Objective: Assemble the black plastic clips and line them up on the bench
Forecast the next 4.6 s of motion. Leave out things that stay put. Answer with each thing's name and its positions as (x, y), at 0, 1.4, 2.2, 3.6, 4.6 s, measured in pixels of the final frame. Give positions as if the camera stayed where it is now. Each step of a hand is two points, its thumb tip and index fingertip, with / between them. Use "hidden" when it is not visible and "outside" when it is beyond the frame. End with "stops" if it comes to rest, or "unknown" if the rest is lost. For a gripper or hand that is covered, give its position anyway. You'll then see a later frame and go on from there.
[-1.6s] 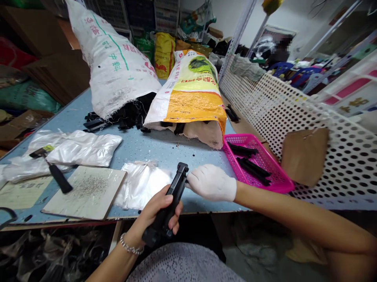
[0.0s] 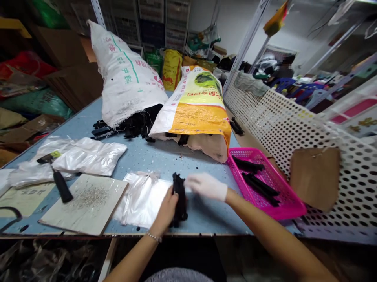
black plastic clip pair: (179, 199) (217, 209) stops
black plastic clip pair: hidden (176, 190) (168, 181) (204, 208) (204, 208)
left hand: (181, 193)/(180, 185) (185, 187)/(173, 165) (177, 176)/(163, 157) (189, 190)/(187, 178) (169, 182)/(172, 182)
right hand: (184, 184)/(188, 187) (186, 185)/(188, 193) (176, 210)/(180, 213) unknown

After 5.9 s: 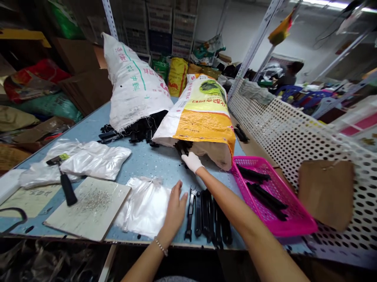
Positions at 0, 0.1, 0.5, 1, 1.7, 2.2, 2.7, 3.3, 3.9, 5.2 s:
black plastic clip pair: (183, 149) (179, 153) (179, 204) (178, 201) (189, 213) (187, 223) stops
black plastic clip pair: hidden hidden hidden hidden hidden (171, 191) (171, 210) (166, 239) (176, 264) (182, 247)
left hand: (186, 190)/(181, 179) (181, 184)/(173, 173) (183, 198)/(176, 177) (178, 190)/(174, 178) (185, 207)/(183, 195) (177, 194)/(179, 182) (175, 204)/(177, 203) (168, 223)/(177, 231) (182, 240)/outside (158, 217)/(157, 219)
right hand: (182, 157)/(186, 157) (181, 163)/(184, 160) (191, 181)/(193, 181) (179, 225)/(184, 228) (183, 138)/(185, 138) (192, 190)/(189, 200) (181, 183)/(185, 202) (172, 271)/(179, 259) (196, 276)/(187, 246) (190, 247)/(173, 265)

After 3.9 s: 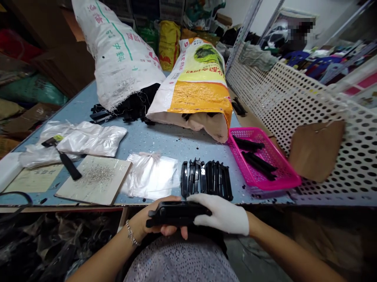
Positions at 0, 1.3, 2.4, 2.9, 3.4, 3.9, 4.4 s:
black plastic clip pair: (187, 178) (187, 178) (187, 178) (185, 180) (180, 143) (180, 149) (171, 189)
black plastic clip pair: (178, 213) (184, 203) (172, 188) hidden hidden hidden hidden
small clear plastic bag: hidden (158, 176) (171, 183) hidden hidden hidden hidden
left hand: (182, 197)/(185, 228) (161, 184)/(160, 186) (171, 220)/(183, 197) unknown
right hand: (196, 220)/(187, 201) (190, 203)/(176, 216) unknown

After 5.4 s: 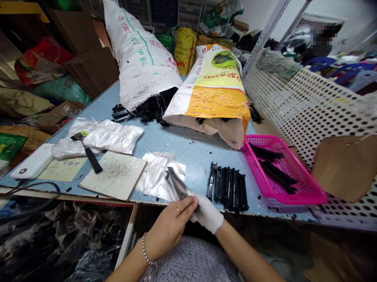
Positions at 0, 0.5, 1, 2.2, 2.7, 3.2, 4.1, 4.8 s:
black plastic clip pair: (228, 187) (228, 187) (228, 187) (228, 187) (226, 191) (207, 161) (195, 191) (181, 181)
black plastic clip pair: (215, 183) (215, 175) (200, 169) (186, 185) hidden hidden hidden hidden
small clear plastic bag: hidden hidden hidden hidden hidden hidden (170, 175) (179, 176)
right hand: (185, 193)/(180, 197) (206, 186)/(210, 178) (200, 183)/(206, 164) (190, 184)/(187, 199) (230, 178)/(215, 176) (214, 167)/(214, 157) (203, 191)/(193, 201) unknown

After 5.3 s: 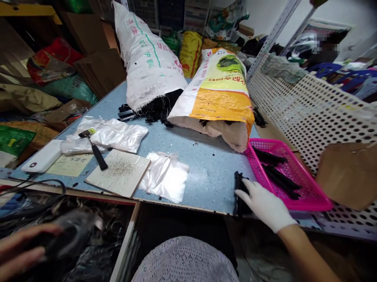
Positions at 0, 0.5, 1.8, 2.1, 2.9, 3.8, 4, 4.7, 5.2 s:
black plastic clip pair: (240, 193) (238, 188) (190, 185) (170, 182) hidden hidden hidden hidden hidden
small clear plastic bag: hidden hidden (178, 175) (168, 178) hidden hidden hidden hidden hidden
heap of black plastic clips: hidden hidden hidden hidden hidden hidden hidden (209, 133) (201, 138)
orange and white woven sack: (217, 97) (217, 97) (217, 97) (217, 97) (217, 97) hidden hidden (226, 87) (224, 90)
right hand: (236, 191)/(238, 183) (234, 198)/(246, 189) (193, 185)/(186, 197) (181, 209)/(178, 194) (191, 203)/(185, 202) unknown

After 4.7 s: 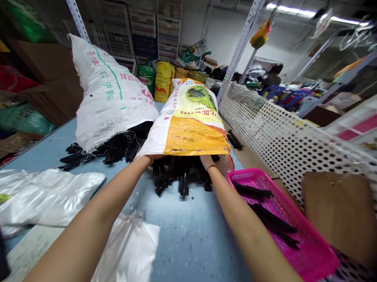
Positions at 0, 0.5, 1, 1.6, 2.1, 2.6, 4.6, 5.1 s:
black plastic clip pair: hidden (202, 205) hidden outside outside outside stops
black plastic clip pair: hidden hidden hidden hidden hidden hidden (203, 184) outside
heap of black plastic clips: (181, 172) (167, 196) (155, 264) stops
left hand: (168, 132)/(168, 134) (143, 192)/(134, 175) outside/(174, 281) outside (176, 262)/(173, 238) (197, 252)/(198, 231) (167, 268)/(170, 247) outside/(165, 247)

